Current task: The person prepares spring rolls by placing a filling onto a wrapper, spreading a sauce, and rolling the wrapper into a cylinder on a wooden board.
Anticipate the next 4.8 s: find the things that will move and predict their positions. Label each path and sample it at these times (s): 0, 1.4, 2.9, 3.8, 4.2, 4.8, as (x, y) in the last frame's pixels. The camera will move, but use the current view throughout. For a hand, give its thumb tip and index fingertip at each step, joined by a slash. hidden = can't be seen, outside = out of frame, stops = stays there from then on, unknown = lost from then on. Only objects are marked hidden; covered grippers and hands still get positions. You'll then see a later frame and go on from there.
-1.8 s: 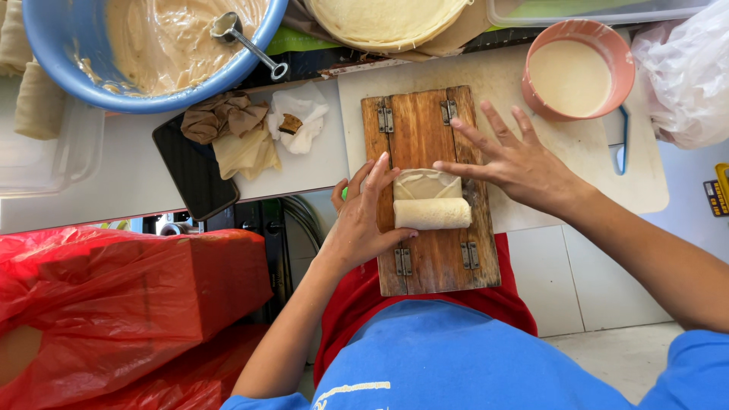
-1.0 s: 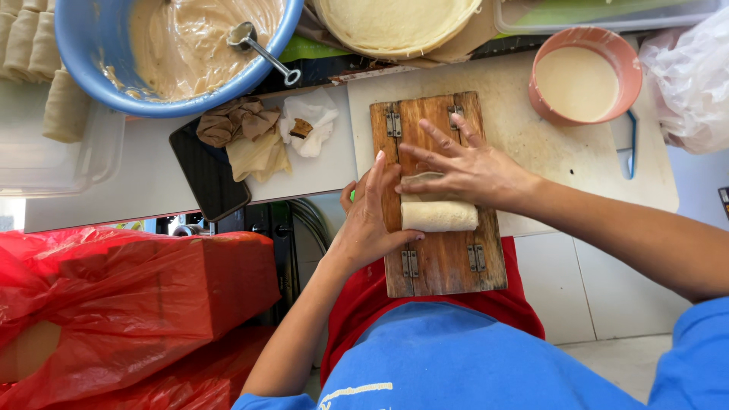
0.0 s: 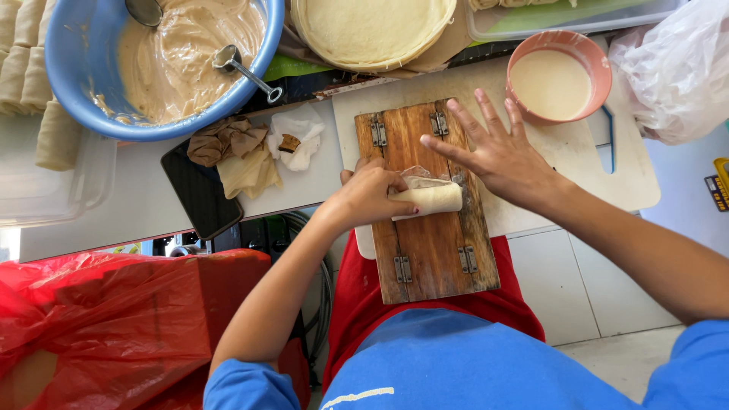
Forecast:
rolled spring roll: (428, 200) (437, 164) outside outside stops
left hand: (417, 212)/(402, 194) (426, 169)/(429, 155) (357, 218)/(345, 172) (368, 142)/(364, 118) (379, 103)/(350, 59) (378, 106)/(352, 71)
right hand: (484, 152)/(425, 143) (449, 146)/(421, 127) outside outside (362, 62)/(365, 60) (343, 59)/(350, 55)

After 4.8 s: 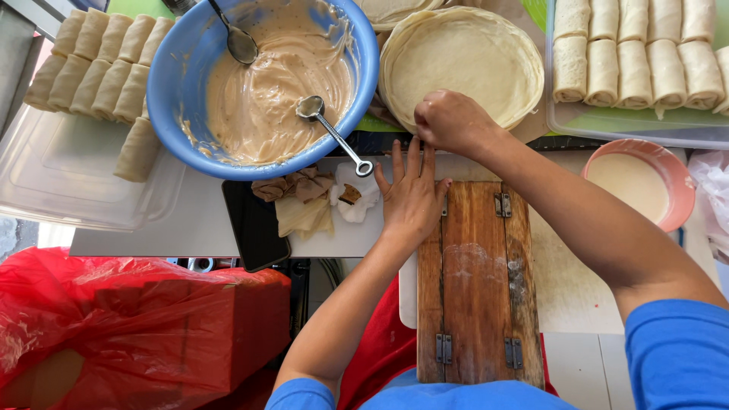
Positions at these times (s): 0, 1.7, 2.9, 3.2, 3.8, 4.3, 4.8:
thin round wrapper: (464, 68) hidden (506, 234) (501, 217) (485, 273) (494, 275) (519, 319)
left hand: (447, 179)/(427, 142) (434, 268)/(424, 224) (457, 220)/(466, 206) (462, 259)/(481, 245) (467, 352)/(475, 330) (452, 262)/(449, 230) (479, 322)/(493, 244)

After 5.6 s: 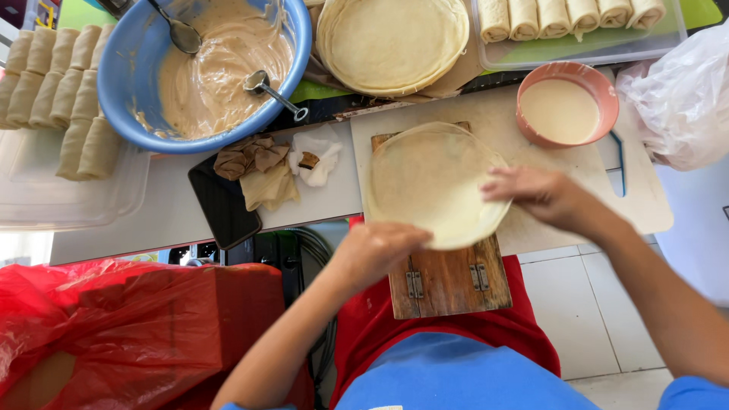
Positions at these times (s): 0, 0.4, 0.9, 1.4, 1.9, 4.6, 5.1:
thin round wrapper: (437, 186) (437, 207) stops
small brown snack piece: (309, 161) (309, 161) (309, 161) (305, 161) (491, 367) hidden hidden
left hand: (414, 239)/(426, 234) (419, 272)/(428, 262) (311, 174)/(297, 164) (308, 169)/(293, 163) (424, 355)/(450, 297) (383, 306)/(381, 298) (383, 307)/(381, 297)
right hand: (510, 198)/(485, 193) (512, 238)/(485, 229) (514, 244)/(505, 229) (528, 242)/(519, 228) (516, 240)/(507, 223) unknown

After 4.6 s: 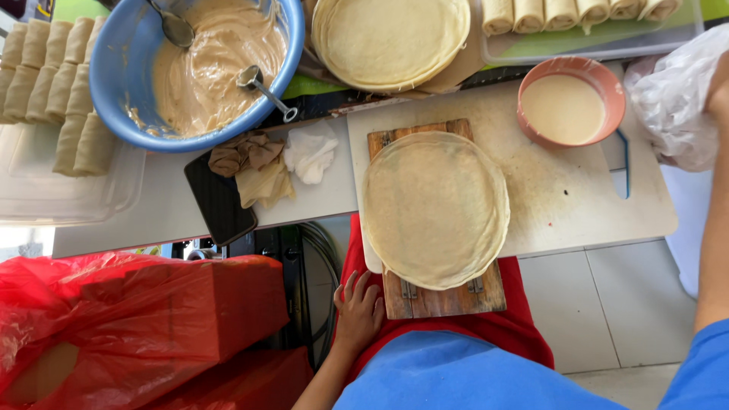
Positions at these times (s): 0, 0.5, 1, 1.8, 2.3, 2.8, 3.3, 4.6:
red rectangular filling slice: hidden (696, 88) (434, 236) (434, 236) (441, 240) stops
long black spoon: (166, 19) (166, 19) hidden hidden hidden hidden (228, 36) (248, 78)
silver metal scoop: (268, 93) (268, 93) (268, 93) (268, 93) (252, 96) (308, 18) (171, 51) (171, 51)
left hand: (379, 301)/(377, 293) (379, 301)/(377, 292) (379, 300)/(377, 291) (382, 302)/(384, 290) (394, 306)/(392, 285) (385, 311)/(387, 291) (380, 307)/(382, 288) (386, 308)/(389, 290)

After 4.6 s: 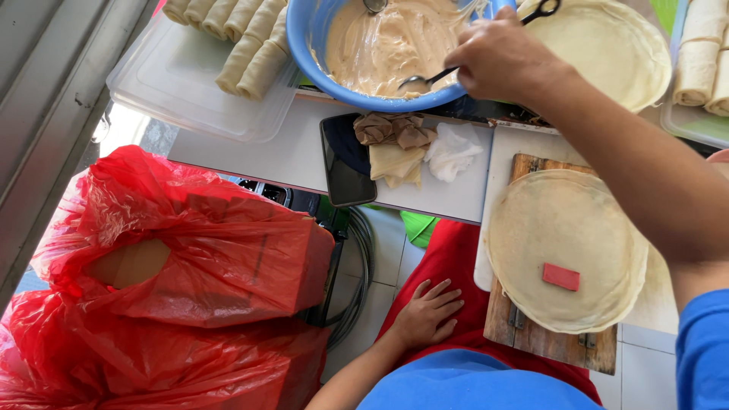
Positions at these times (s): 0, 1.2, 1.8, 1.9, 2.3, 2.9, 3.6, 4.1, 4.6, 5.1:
long black spoon: (473, 57) (663, 315) (658, 302) (649, 302) (674, 305) (693, 326) (640, 304) (683, 332) (696, 338) (679, 343)
right hand: (461, 68)/(452, 76) (671, 318)/(637, 303) (642, 303)/(626, 288) (634, 302)/(619, 288) (649, 302)/(631, 294) (675, 322)/(662, 317) (622, 306)/(613, 305) (671, 331)/(646, 321) (670, 336)/(661, 325) (666, 343)/(651, 332)

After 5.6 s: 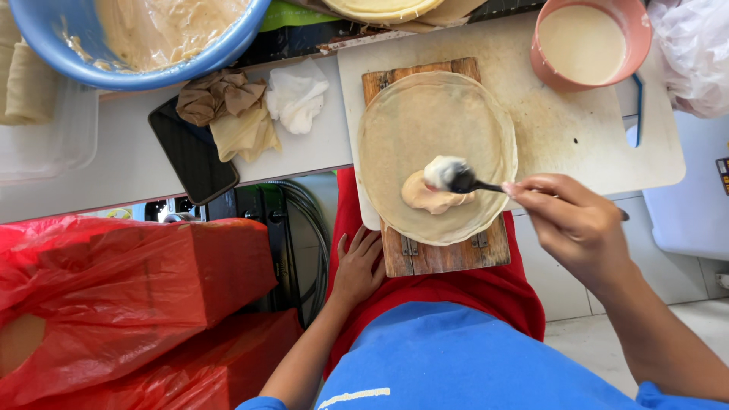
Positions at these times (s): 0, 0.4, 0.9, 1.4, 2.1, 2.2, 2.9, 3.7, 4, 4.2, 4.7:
long black spoon: (530, 196) (519, 205) (515, 208) (514, 209) (513, 151) (430, 109) (199, 40) stops
left hand: (386, 257)/(387, 238) (386, 258)/(388, 237) (386, 259)/(387, 238) (385, 258)/(386, 237) (388, 268)/(394, 256) (404, 269)/(406, 258) (411, 258)/(414, 244) (395, 253)/(379, 230) (423, 167)/(413, 162) (423, 150)/(408, 145) (414, 145)/(406, 133)
right hand: (526, 196)/(508, 193) (526, 208)/(500, 201) (529, 210)/(501, 205) (531, 211)/(501, 205) (516, 173)/(510, 152) (437, 129)/(411, 104) (523, 158)/(510, 127) (491, 259)/(505, 229) (468, 230)/(477, 206) (456, 222)/(460, 205) (456, 214)/(457, 212)

